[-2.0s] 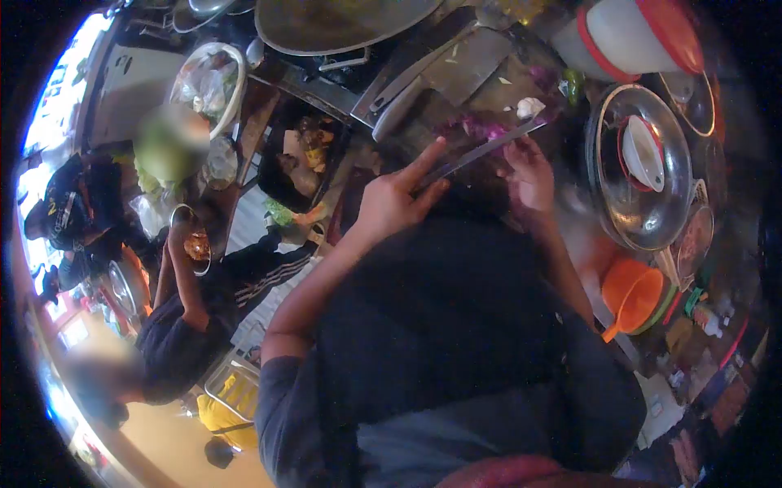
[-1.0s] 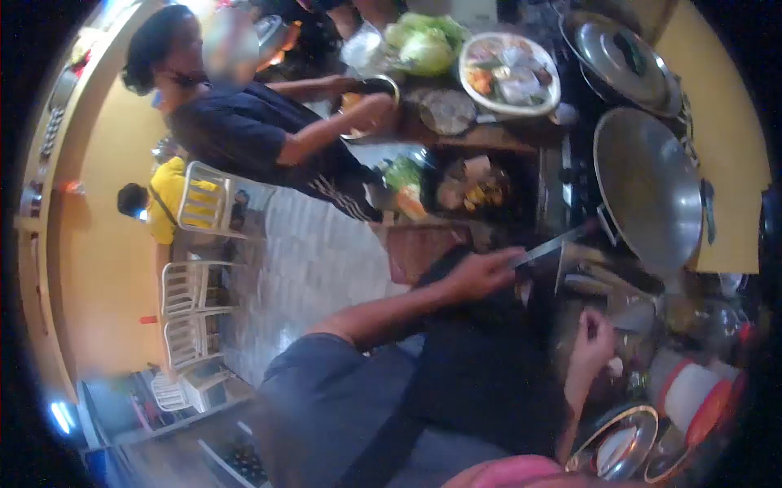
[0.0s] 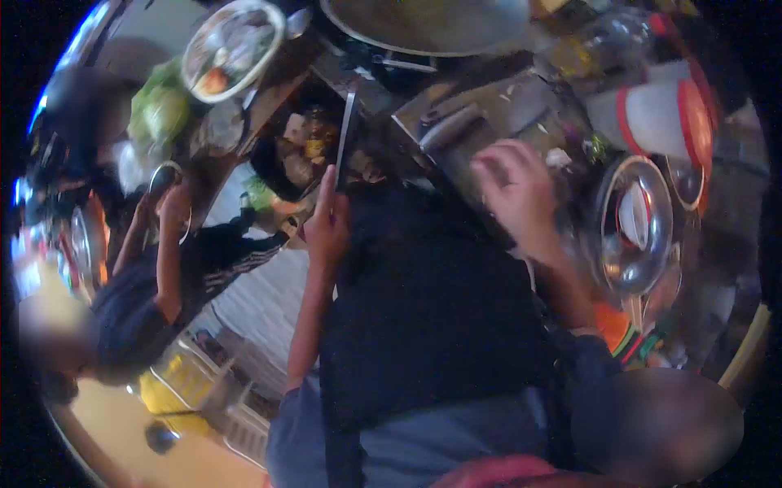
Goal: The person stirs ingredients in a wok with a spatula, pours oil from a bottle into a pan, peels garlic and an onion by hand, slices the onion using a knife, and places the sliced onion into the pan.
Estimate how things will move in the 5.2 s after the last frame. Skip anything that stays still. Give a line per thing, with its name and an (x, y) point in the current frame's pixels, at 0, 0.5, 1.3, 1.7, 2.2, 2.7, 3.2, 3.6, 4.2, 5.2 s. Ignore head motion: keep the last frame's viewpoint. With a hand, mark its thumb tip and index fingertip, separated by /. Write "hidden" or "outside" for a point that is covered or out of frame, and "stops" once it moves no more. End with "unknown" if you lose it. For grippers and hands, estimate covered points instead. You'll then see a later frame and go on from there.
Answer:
black-handled kitchen knife: (342, 149) (475, 184) (314, 185) (272, 213) (465, 189) (489, 176) (492, 173) (496, 178) (496, 177) (493, 189)
left hand: (340, 195)/(325, 167) (421, 214)/(459, 183) (297, 238)/(300, 208) (281, 258)/(266, 231) (419, 226)/(448, 188) (447, 213)/(479, 178) (449, 211)/(481, 175) (450, 216)/(484, 177) (452, 214)/(485, 179) (443, 226)/(482, 191)
right hand: (479, 170)/(485, 156) (517, 181)/(527, 175) (339, 121)/(345, 116) (281, 100)/(281, 89) (518, 178)/(524, 168) (514, 173)/(518, 173) (516, 173)/(520, 174) (519, 175)/(521, 176) (522, 176)/(523, 176) (518, 184)/(523, 180)

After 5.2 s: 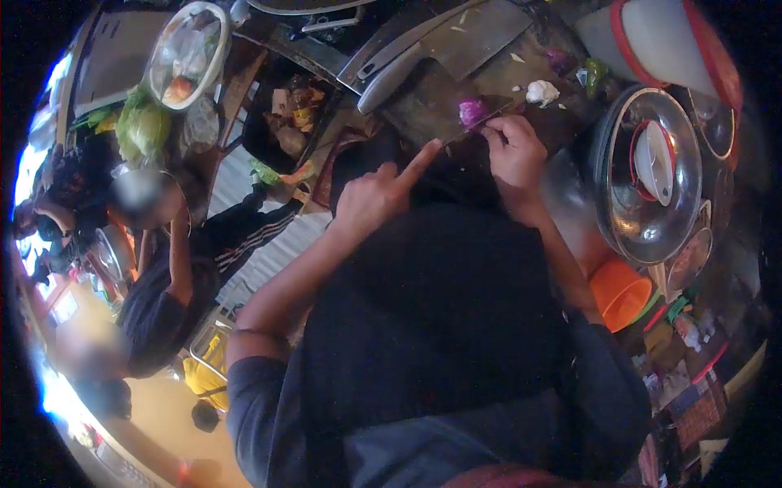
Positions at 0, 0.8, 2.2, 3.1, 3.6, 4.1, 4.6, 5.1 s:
black-handled kitchen knife: (453, 139) (448, 141) (454, 135) (407, 130) (439, 117) (458, 117) (465, 117) (474, 113)
left hand: (401, 189)/(436, 144) (401, 189)/(431, 146) (412, 183)/(438, 138) (381, 178)/(392, 138) (398, 171)/(421, 121) (413, 175)/(440, 122) (418, 172)/(452, 122) (425, 161)/(463, 119)
right hand: (487, 129)/(492, 124) (490, 131)/(493, 127) (485, 134)/(486, 131) (460, 121)/(497, 86) (472, 120)/(498, 93) (479, 118)/(491, 104) (486, 124)/(492, 108) (488, 123)/(493, 107)

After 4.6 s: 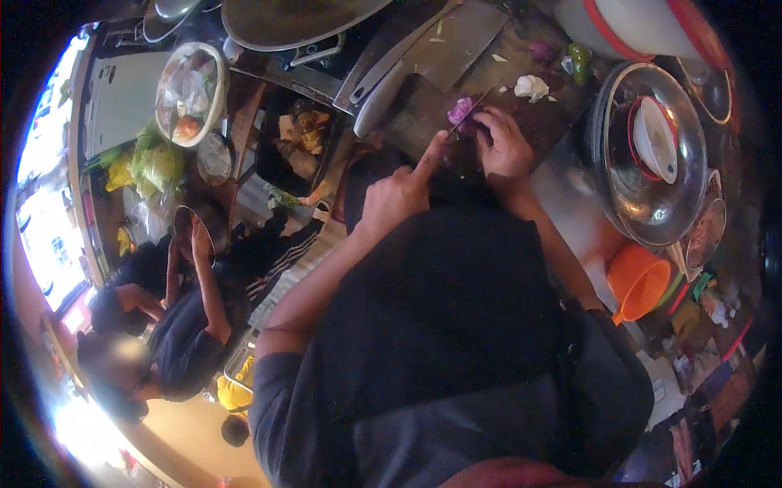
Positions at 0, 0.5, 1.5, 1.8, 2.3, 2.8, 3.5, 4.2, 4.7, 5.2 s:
black-handled kitchen knife: (455, 127) (463, 122) (407, 163) (346, 164) (363, 150) (452, 89) (463, 95) (473, 101) stops
small red onion: (463, 115) (464, 110) (459, 111) (449, 113) (457, 118) (547, 72) outside outside stops
left hand: (419, 185)/(443, 134) (424, 174)/(454, 129) (365, 217)/(380, 178) (328, 222)/(334, 184) (343, 207)/(343, 171) (427, 131)/(435, 88) (352, 179)/(346, 160) (331, 200)/(323, 187) (332, 192)/(325, 177) (356, 166)/(354, 155)
right hand: (477, 130)/(480, 113) (480, 128)/(482, 112) (464, 123)/(482, 108) (432, 122)/(453, 92) (448, 111)/(458, 112) (550, 43)/(546, 51) outside outside outside outside

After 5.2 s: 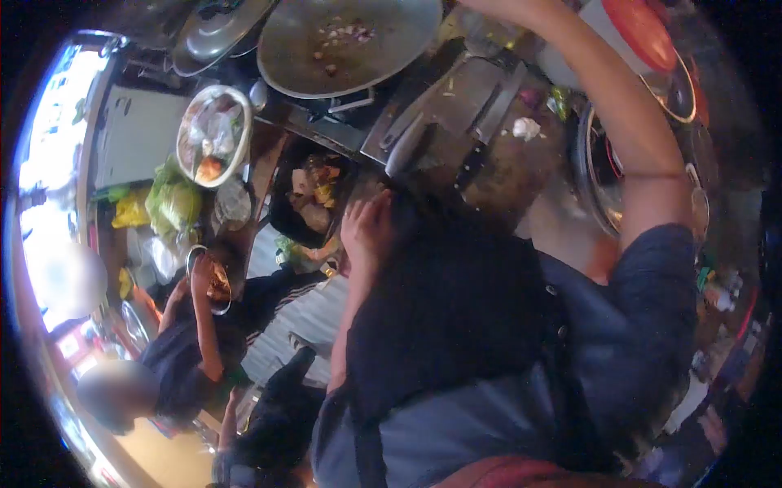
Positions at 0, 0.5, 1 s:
black-handled kitchen knife: (483, 142) (486, 139) (521, 135)
left hand: (390, 201)/(389, 191) (480, 188)/(484, 159) (498, 175)/(498, 144)
right hand: (465, 0)/outside (523, 142)/(529, 119) (554, 135)/(539, 124)

